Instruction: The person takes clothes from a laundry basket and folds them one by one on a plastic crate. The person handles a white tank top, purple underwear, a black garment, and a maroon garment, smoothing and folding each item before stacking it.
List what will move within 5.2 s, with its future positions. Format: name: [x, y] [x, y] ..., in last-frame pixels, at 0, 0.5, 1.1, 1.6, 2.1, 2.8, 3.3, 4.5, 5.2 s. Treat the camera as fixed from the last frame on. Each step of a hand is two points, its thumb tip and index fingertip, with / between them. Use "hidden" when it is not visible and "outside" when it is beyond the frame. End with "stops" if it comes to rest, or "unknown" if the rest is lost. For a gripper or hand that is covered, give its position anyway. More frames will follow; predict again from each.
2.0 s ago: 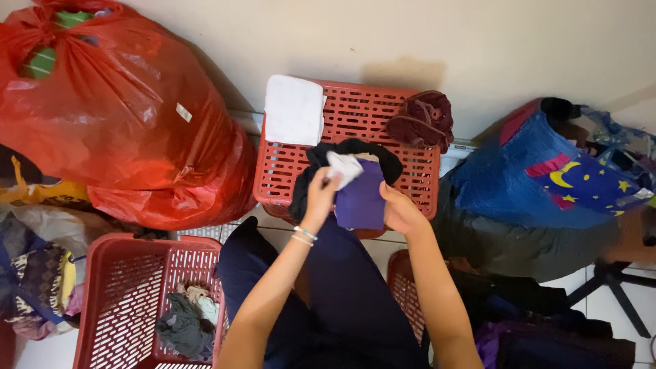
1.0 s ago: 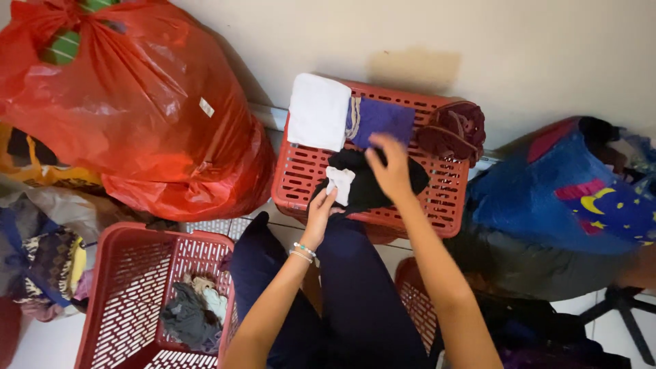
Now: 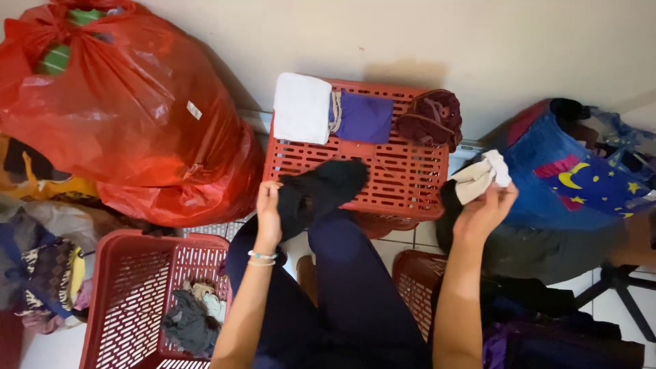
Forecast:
black and cream sock: [466, 187] [423, 223] stops
black underwear: [318, 191] [335, 264] outside outside outside [424, 364] [390, 364] outside outside
left hand: [275, 187]/[280, 189] [308, 219]/[303, 189] [336, 254]/[340, 246] [354, 261]/[372, 233] [392, 303]/[390, 265] [363, 271]/[372, 261] [380, 271]/[353, 203] [323, 250]/[327, 241] [380, 279]/[382, 272]
right hand: [491, 182]/[500, 177] [352, 269]/[351, 229] [401, 289]/[402, 266] [393, 289]/[397, 272] [434, 281]/[419, 239] [441, 253]/[432, 249] [389, 279]/[382, 269] [436, 274]/[427, 252] [408, 269]/[412, 257]

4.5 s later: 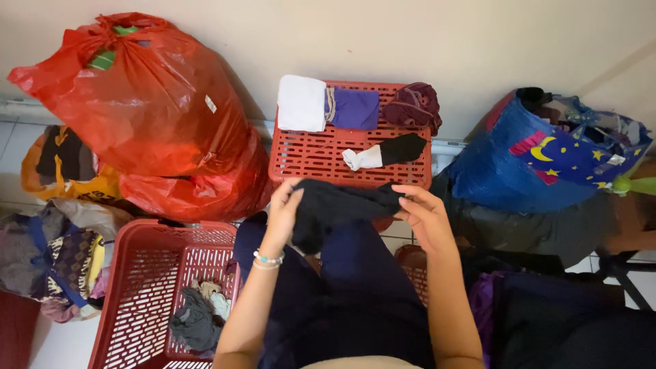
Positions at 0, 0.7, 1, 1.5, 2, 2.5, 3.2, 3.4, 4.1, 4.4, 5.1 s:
black underwear: [338, 206] [362, 203] [345, 205] [356, 203] [363, 199] [386, 201] [350, 209] [343, 211] [357, 213] [374, 200] [306, 196]
left hand: [303, 191]/[307, 182] [354, 209]/[356, 205] [325, 196]/[326, 183] [298, 180]/[314, 178] [302, 186]/[311, 185] [348, 211]/[348, 205] [345, 215]/[361, 183] [316, 196]/[324, 178] [301, 190]/[305, 181] [294, 252]/[306, 270] [211, 192]/[214, 170]
right hand: [403, 199]/[395, 183] [375, 188]/[375, 171] [386, 183]/[393, 173] [408, 196]/[396, 189] [430, 183]/[415, 159] [417, 185]/[419, 172] [362, 203]/[362, 191] [366, 208]/[378, 214] [434, 203]/[421, 178] [521, 116]/[494, 122] [423, 231]/[424, 223]

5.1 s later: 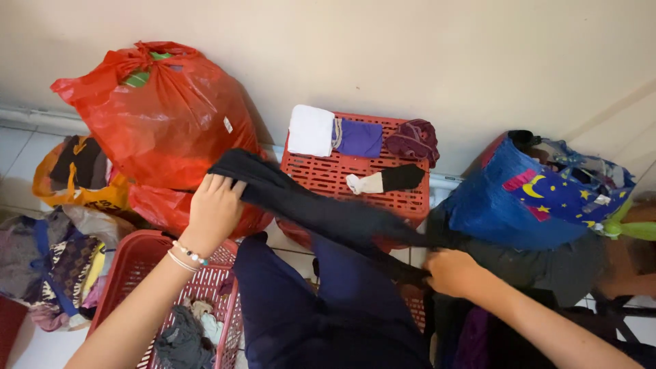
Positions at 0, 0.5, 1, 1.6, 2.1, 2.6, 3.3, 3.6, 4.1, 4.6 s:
black underwear: [323, 215] [331, 214] [354, 193] [344, 194] [345, 182] [343, 165] [339, 187] [343, 197] [350, 189] [356, 181]
left hand: [237, 199]/[243, 180] [250, 226]/[241, 219] [240, 186]/[230, 179] [214, 156]/[211, 140] [245, 152]/[241, 149] [263, 140]/[262, 135] [288, 180]/[293, 173] [341, 182]/[343, 169] [350, 173]/[350, 163] [341, 172]/[341, 150]
right hand: [434, 266]/[436, 258] [436, 262]/[432, 260] [474, 211]/[482, 204] [472, 212]/[493, 211] [451, 174]/[450, 165] [430, 159]/[430, 150] [390, 223]/[387, 213] [339, 216]/[337, 221] [354, 205]/[355, 198] [373, 183]/[382, 160]

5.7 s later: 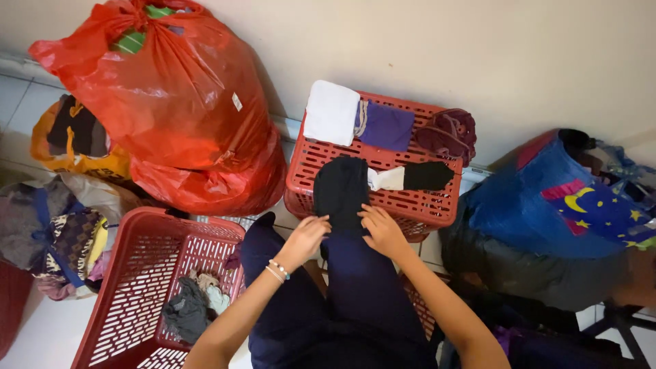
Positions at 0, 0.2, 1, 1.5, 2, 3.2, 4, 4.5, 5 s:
black underwear: [341, 191] [339, 192] [319, 158] [321, 122] [356, 156] [363, 94] [369, 115] stops
maroon underwear: [448, 134] [448, 134] [448, 134] [448, 134] [448, 134] [448, 134] [369, 180] [337, 198] [334, 213]
left hand: [322, 232]/[328, 229] [319, 231]/[321, 224] [318, 167]/[303, 158] [322, 142]/[314, 130] [345, 164]/[342, 140] [354, 124]/[357, 104] [345, 179]/[345, 156] [307, 166]/[314, 160] [320, 178]/[338, 160]
right hand: [365, 234]/[365, 224] [357, 233]/[361, 221] [322, 153]/[336, 147] [338, 150]/[334, 144] [353, 167]/[345, 156] [366, 124]/[374, 106] [394, 169]/[399, 162] [373, 230]/[370, 219] [347, 292]/[337, 265]

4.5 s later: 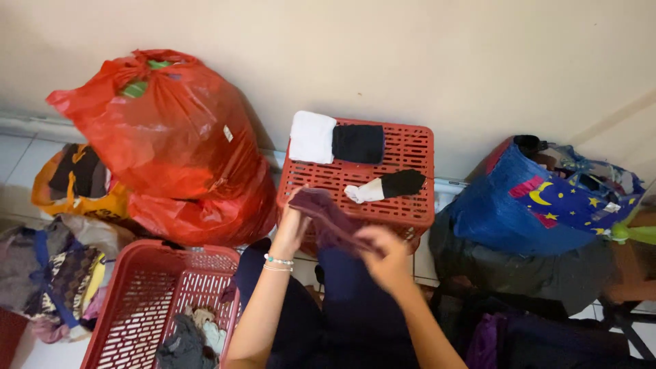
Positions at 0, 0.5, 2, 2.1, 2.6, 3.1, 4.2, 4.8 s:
maroon underwear: [330, 219] [328, 231] [374, 229] [375, 226] [380, 225] [385, 228] [335, 214] [372, 225]
left hand: [302, 193]/[308, 187] [313, 201]/[330, 184] [328, 205]/[329, 197] [328, 204]/[331, 203] [319, 225]/[324, 221] [279, 233]/[290, 216] [266, 200]/[260, 188] [368, 205]/[368, 177]
right hand: [366, 248]/[362, 238] [343, 308]/[332, 281] [413, 209]/[387, 199] [418, 207]/[393, 197] [444, 195]/[424, 189] [521, 219]/[489, 224] [392, 217]/[384, 185] [378, 190]/[400, 178]

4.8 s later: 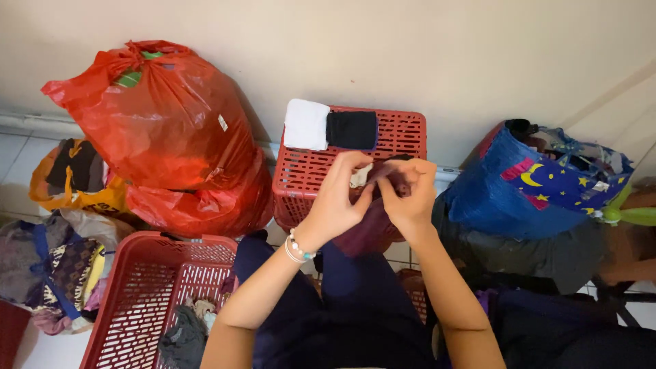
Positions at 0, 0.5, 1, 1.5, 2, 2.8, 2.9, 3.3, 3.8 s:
maroon underwear: [375, 210] [356, 193] [327, 188] [333, 200] [344, 185] [342, 197] [341, 201] [334, 203] [327, 159]
left hand: [371, 188]/[370, 160] [303, 162]/[315, 153] [240, 162]/[243, 155] [235, 174]/[232, 164] [246, 178]/[251, 164] [250, 184]/[244, 180] [241, 178]/[241, 173] [225, 163]/[226, 156] [219, 133]/[216, 132]
right hand: [381, 177]/[402, 164] [398, 176]/[412, 159] [412, 179]/[417, 163] [415, 198]/[411, 187] [438, 190]/[426, 184] [463, 196]/[456, 195] [458, 203]/[456, 204] [456, 194]/[457, 187] [441, 136]/[448, 122]

